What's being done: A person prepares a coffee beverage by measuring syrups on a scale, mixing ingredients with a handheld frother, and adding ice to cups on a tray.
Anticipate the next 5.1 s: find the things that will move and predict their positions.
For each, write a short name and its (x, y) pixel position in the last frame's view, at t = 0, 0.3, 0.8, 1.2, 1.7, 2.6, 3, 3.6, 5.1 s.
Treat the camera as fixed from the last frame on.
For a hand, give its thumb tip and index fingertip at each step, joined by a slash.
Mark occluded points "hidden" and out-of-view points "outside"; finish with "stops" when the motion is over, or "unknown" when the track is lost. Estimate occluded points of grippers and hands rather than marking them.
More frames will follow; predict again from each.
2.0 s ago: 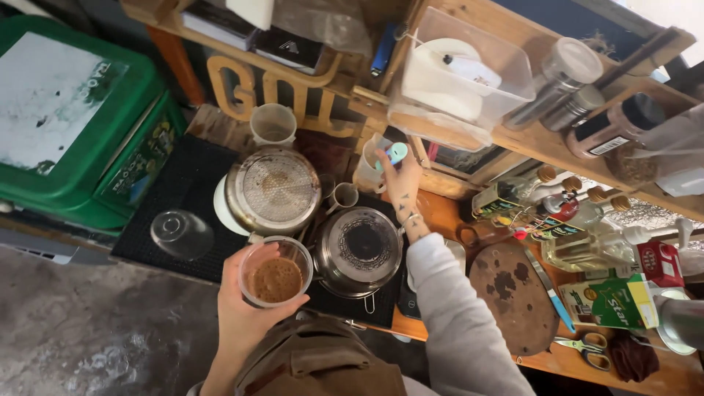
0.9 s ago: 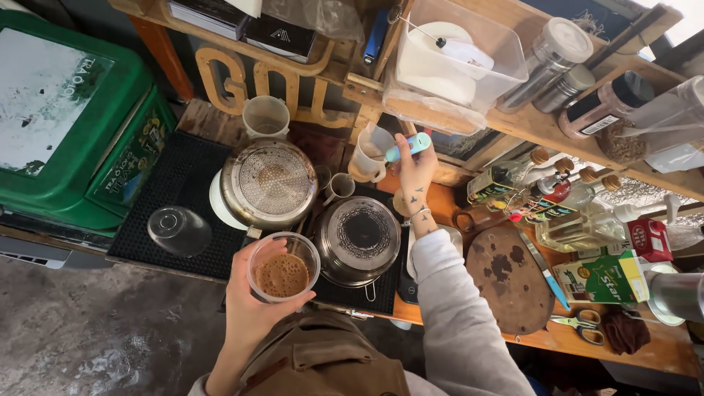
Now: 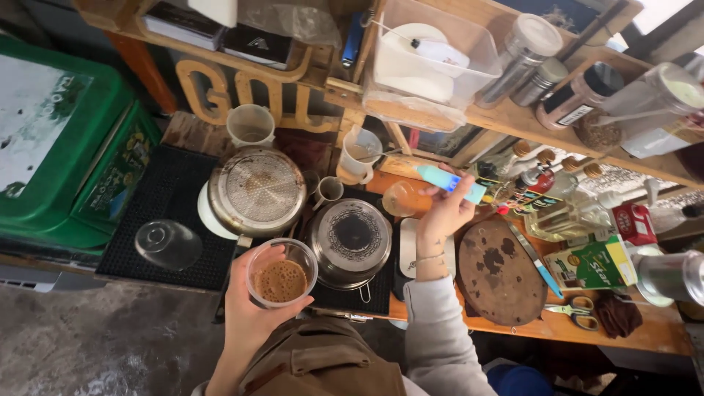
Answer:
clear plastic cup of coffee: (280, 274) (295, 270) (292, 270) (288, 269) (294, 276) (275, 277) (287, 270) (306, 259) (306, 261)
mint handheld frother: (449, 183) (466, 195) (494, 144) (538, 263) (446, 206) (422, 200) stops
long metal bar spoon: hidden hidden hidden hidden hidden (389, 152) (405, 157) (343, 267) (325, 257)
left hand: (312, 300)/(268, 245) (322, 298)/(284, 241) (320, 298)/(281, 241) (317, 297)/(278, 244) (327, 301)/(292, 246) (307, 299)/(261, 249) (318, 296)/(274, 242) (330, 279)/(288, 236) (330, 280)/(291, 238)
right hand: (469, 178)/(452, 174) (496, 196)/(463, 186) (503, 160)/(509, 136) (534, 277)/(531, 250) (428, 207)/(442, 210) (418, 149)/(411, 146) (431, 165)/(428, 172) (346, 278)/(347, 273) (316, 262)/(318, 271)

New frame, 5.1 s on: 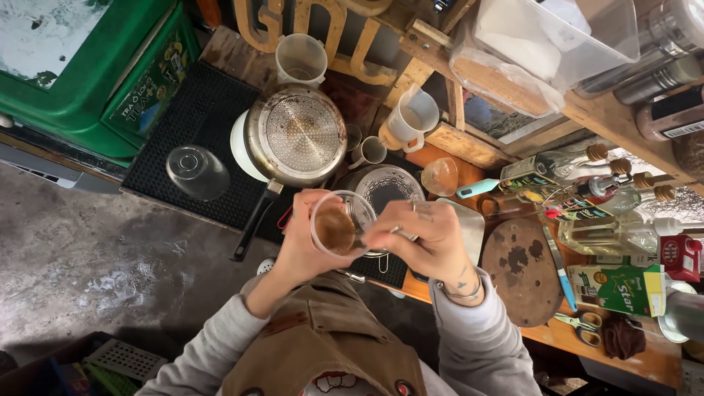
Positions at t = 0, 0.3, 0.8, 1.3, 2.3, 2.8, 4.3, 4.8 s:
clear plastic cup of coffee: (341, 224) (342, 224) (345, 229) (350, 228) (352, 227) (355, 230) (323, 242) outside
left hand: (361, 250)/(330, 197) (359, 250)/(330, 196) (365, 253)/(336, 201) (369, 254)/(338, 205) (369, 252)/(340, 200) (371, 254)/(343, 206) (350, 271)/(309, 212) (12, 287)/outside
right hand: (366, 235)/(365, 245) (373, 229)/(378, 237) (373, 228)/(376, 234) (378, 242)/(375, 247) (380, 225)/(382, 231) (382, 241)/(384, 247) (455, 129)/(453, 117) (128, 40)/(170, 60)

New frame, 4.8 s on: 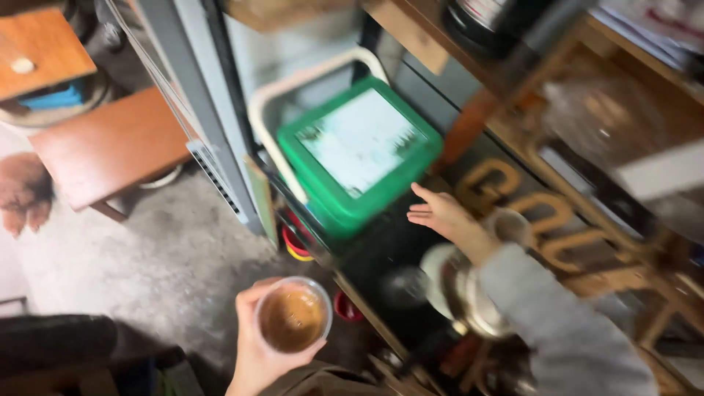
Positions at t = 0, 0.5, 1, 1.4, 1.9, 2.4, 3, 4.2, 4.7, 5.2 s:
clear plastic cup of coffee: (293, 316) (158, 225) (179, 165) (184, 141) (175, 137) (175, 138) (229, 139) (332, 129) (331, 124) (331, 132)
green cooler lid: (361, 145) (338, 101) (319, 88) stops
metal ice scoop: hidden hidden (320, 169) (340, 132) (320, 186) (325, 175) (341, 175) (395, 168) (406, 164) (415, 181)
left hand: (324, 342)/(276, 290) (190, 250)/(139, 201) (212, 188)/(166, 140) (208, 168)/(173, 117) (193, 166)/(165, 112) (195, 165)/(163, 115) (240, 170)/(230, 115) (335, 148)/(334, 107) (343, 147)/(329, 102) (328, 155)/(337, 111)
right hand: (415, 184)/(415, 194) (368, 111)/(381, 121) (327, 136)/(342, 136) (366, 138)/(353, 126) (328, 184)/(324, 173) (340, 170)/(332, 169) (352, 181)/(351, 173) (411, 155)/(414, 152) (416, 151)/(421, 153) (424, 169)/(438, 173)

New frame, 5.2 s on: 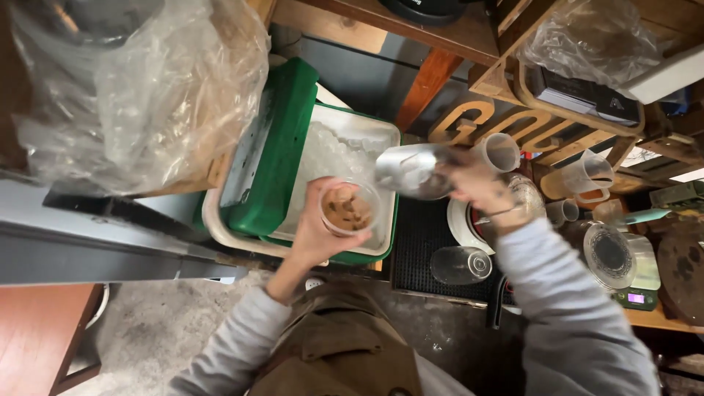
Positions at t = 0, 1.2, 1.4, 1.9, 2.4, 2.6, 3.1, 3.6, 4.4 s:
clear plastic cup of coffee: (349, 208) (315, 240) (311, 244) (312, 262) (406, 312) (410, 294) (433, 201) (417, 184) hidden
metal ice scoop: (418, 172) (307, 221) (307, 221) (307, 221) (307, 221) (307, 221) (307, 221) hidden hidden
rectangular wooden tray: hidden hidden hidden hidden (415, 379) (424, 343) (471, 350) outside outside
left hand: (368, 235)/(333, 179) (336, 262)/(333, 224) (337, 262)/(330, 240) (335, 290)/(316, 226) (412, 353)/(421, 279) (419, 335)/(430, 261) (440, 230)/(442, 177) (409, 169)/(402, 161) outside
right hand: (432, 164)/(439, 154) (440, 230)/(445, 225) (439, 215)/(444, 210) (456, 277)/(459, 271) outside (462, 394)/(463, 375) outside/(516, 391) outside outside

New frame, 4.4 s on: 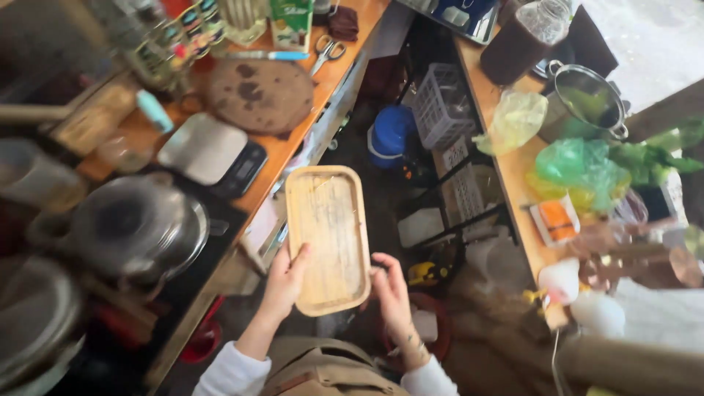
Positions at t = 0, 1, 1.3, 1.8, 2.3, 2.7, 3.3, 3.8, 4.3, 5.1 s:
rectangular wooden tray: (327, 240) (359, 80) (386, 80) (390, 71) (375, 56) (392, 55) (398, 63) (397, 66) outside (322, 33)
dark brown cloth: (343, 22) (371, 12) (375, 16) (393, 43) (402, 89) (405, 58) (400, 12) (404, 19) (404, 87) outside
left hand: (308, 245)/(307, 229) (349, 73)/(345, 82) (378, 78)/(374, 84) (386, 72)/(375, 73) (370, 63)/(346, 44) (384, 61)/(364, 39) (392, 65)/(382, 38) (386, 73)/(376, 46) outside (335, 49)/(298, 58)
right hand: (376, 270)/(374, 259) (376, 8)/(383, 19) (373, 31)/(372, 19) (384, 48)/(388, 43) (397, 97)/(400, 89) (397, 63)/(404, 45) (392, 40)/outside (392, 30)/(392, 16) (400, 83)/(399, 93) outside

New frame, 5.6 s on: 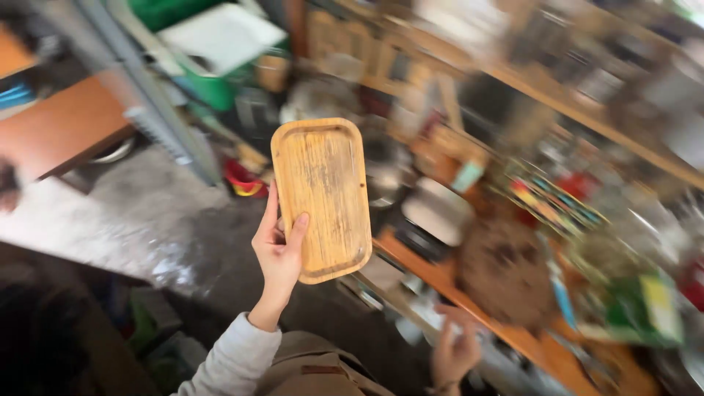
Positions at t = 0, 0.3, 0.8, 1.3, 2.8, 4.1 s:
clear plastic cup of coffee: (273, 73) (273, 73) (273, 73) (258, 38) outside outside
rectangular wooden tray: (321, 200) (165, 163) (125, 134) (184, 102) (81, 10) (87, 22)
left hand: (304, 217)/(272, 186) (145, 177)/(110, 160) (103, 136)/(113, 137) (159, 106)/(173, 95) (45, 5)/outside (60, 22)/(80, 8)
right hand: (453, 317)/(443, 316) (263, 211)/(255, 211) (256, 41)/(273, 25) (252, 45)/(252, 19) outside (51, 2)/outside

